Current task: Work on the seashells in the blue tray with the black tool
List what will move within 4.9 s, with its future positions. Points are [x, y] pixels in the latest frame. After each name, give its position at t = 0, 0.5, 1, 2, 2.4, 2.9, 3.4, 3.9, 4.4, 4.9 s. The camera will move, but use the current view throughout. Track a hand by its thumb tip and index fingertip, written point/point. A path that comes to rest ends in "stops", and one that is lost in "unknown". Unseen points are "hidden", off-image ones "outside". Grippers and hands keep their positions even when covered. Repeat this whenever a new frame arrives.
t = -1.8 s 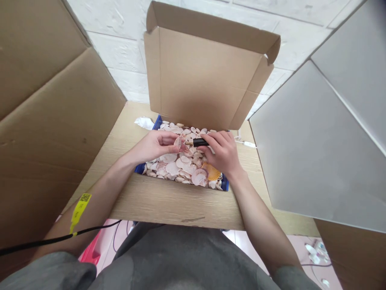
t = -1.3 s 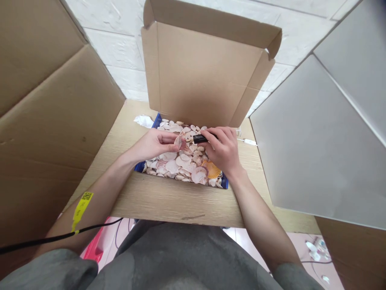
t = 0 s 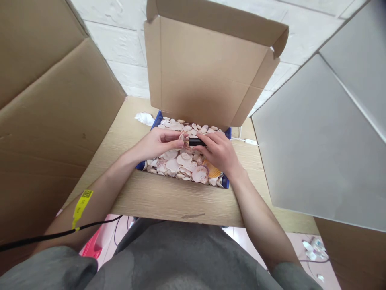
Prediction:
small pinkish scallop shell: [182, 140] [180, 135] [178, 133] [181, 140] [182, 140] [181, 141] [180, 143] [180, 141] [181, 143] [179, 139]
left hand: [184, 144]/[190, 139] [183, 134]/[185, 136] [182, 134]/[185, 134] [185, 141]/[189, 141] [186, 142]/[187, 148] [185, 142]/[186, 147] [185, 144]/[186, 149] [184, 142]/[187, 143] [185, 144]/[185, 149] [182, 141]/[187, 139]
right hand: [195, 149]/[196, 136] [199, 143]/[201, 132] [200, 143]/[201, 135] [201, 143]/[198, 134] [203, 143]/[198, 133] [201, 143]/[199, 134] [200, 145]/[200, 134] [198, 149]/[198, 137] [203, 143]/[199, 134] [198, 147]/[197, 136]

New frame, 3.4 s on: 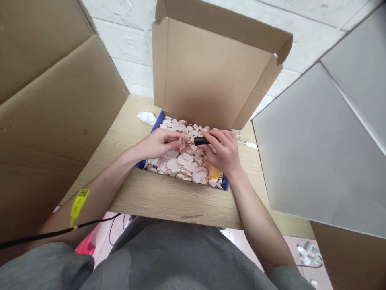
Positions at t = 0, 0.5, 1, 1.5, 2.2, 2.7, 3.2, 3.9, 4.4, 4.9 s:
left hand: [187, 144]/[187, 149] [186, 142]/[189, 143] [187, 145]/[187, 149] [185, 141]/[189, 139] [185, 143]/[187, 146] [184, 142]/[188, 142] [184, 144]/[186, 146] [183, 142]/[186, 145] [182, 144]/[186, 146] [183, 144]/[183, 148]

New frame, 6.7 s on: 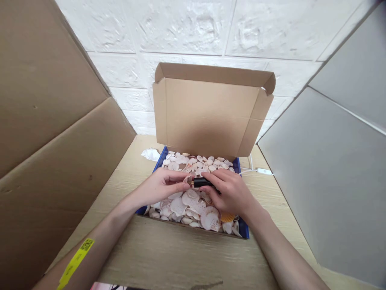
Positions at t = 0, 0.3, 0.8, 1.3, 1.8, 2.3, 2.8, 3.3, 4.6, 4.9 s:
black handheld mini drill: [204, 182] [206, 179] [211, 171] [212, 171] [211, 171] [211, 171] [212, 169] [214, 169] [214, 171] [213, 174]
small pinkish scallop shell: [188, 180] [188, 175] [185, 172] [183, 172] [183, 172] [182, 171] [185, 173] [187, 177] [189, 176] [189, 175]
left hand: [191, 187]/[197, 183] [190, 181]/[189, 188] [186, 174]/[193, 173] [183, 168]/[191, 164] [186, 167]/[192, 172] [183, 164]/[191, 168] [188, 172]/[190, 165] [190, 176]/[193, 172] [191, 180]/[196, 176] [189, 178]/[194, 172]
right hand: [203, 188]/[202, 178] [205, 184]/[204, 173] [210, 178]/[209, 167] [210, 176]/[210, 166] [209, 177]/[210, 166] [210, 177]/[210, 166] [214, 174]/[210, 163] [219, 173]/[210, 164] [215, 175]/[210, 164] [210, 179]/[210, 169]

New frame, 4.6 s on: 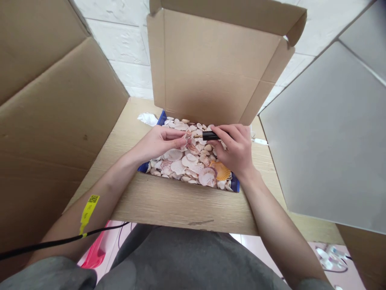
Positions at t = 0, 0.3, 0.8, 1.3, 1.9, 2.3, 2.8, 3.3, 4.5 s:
black handheld mini drill: [212, 135] [211, 139] [211, 136] [211, 141] [211, 137] [211, 137] [209, 138] [210, 138] [207, 142]
left hand: [190, 142]/[195, 140] [188, 140]/[192, 136] [189, 146]/[196, 143] [189, 143]/[194, 134] [191, 150]/[191, 145] [189, 146]/[188, 141] [189, 147]/[188, 141] [189, 145]/[189, 140] [190, 150]/[188, 142]
right hand: [213, 139]/[209, 129] [208, 143]/[208, 134] [215, 139]/[210, 130] [207, 144]/[209, 137] [211, 141]/[209, 130] [208, 143]/[210, 130] [206, 145]/[208, 134] [206, 145]/[209, 132] [203, 149]/[207, 138]

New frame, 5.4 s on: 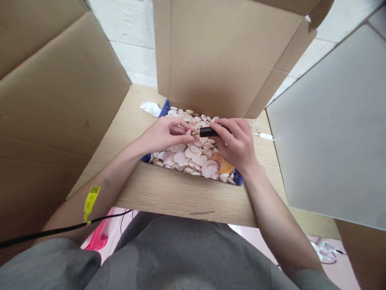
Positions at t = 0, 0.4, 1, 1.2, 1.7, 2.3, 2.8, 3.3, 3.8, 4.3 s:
small pinkish scallop shell: [191, 135] [191, 132] [192, 131] [189, 126] [186, 121] [187, 125] [187, 124] [187, 124] [190, 129] [189, 131]
left hand: [195, 141]/[194, 135] [194, 140]/[193, 130] [196, 138]/[198, 126] [194, 131]/[194, 121] [191, 125]/[192, 114] [193, 130]/[196, 118] [192, 125]/[196, 119] [191, 126]/[197, 119] [193, 131]/[198, 122] [193, 133]/[197, 124]
right hand: [215, 136]/[209, 125] [209, 141]/[207, 128] [211, 138]/[209, 126] [214, 135]/[213, 123] [215, 133]/[214, 121] [214, 135]/[212, 122] [213, 135]/[212, 123] [213, 136]/[211, 123] [219, 132]/[215, 120] [213, 136]/[212, 125]

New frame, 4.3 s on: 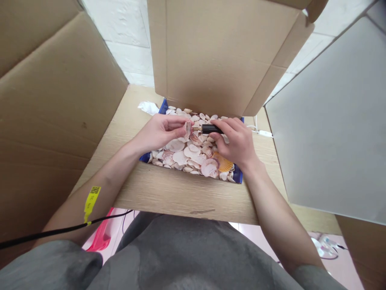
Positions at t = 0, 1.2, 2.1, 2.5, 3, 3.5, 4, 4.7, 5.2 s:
left hand: [191, 132]/[195, 123] [191, 131]/[196, 124] [192, 134]/[197, 130] [192, 137]/[198, 130] [189, 136]/[194, 132] [191, 135]/[199, 130] [191, 136]/[198, 130] [193, 137]/[200, 135] [191, 139]/[196, 137]

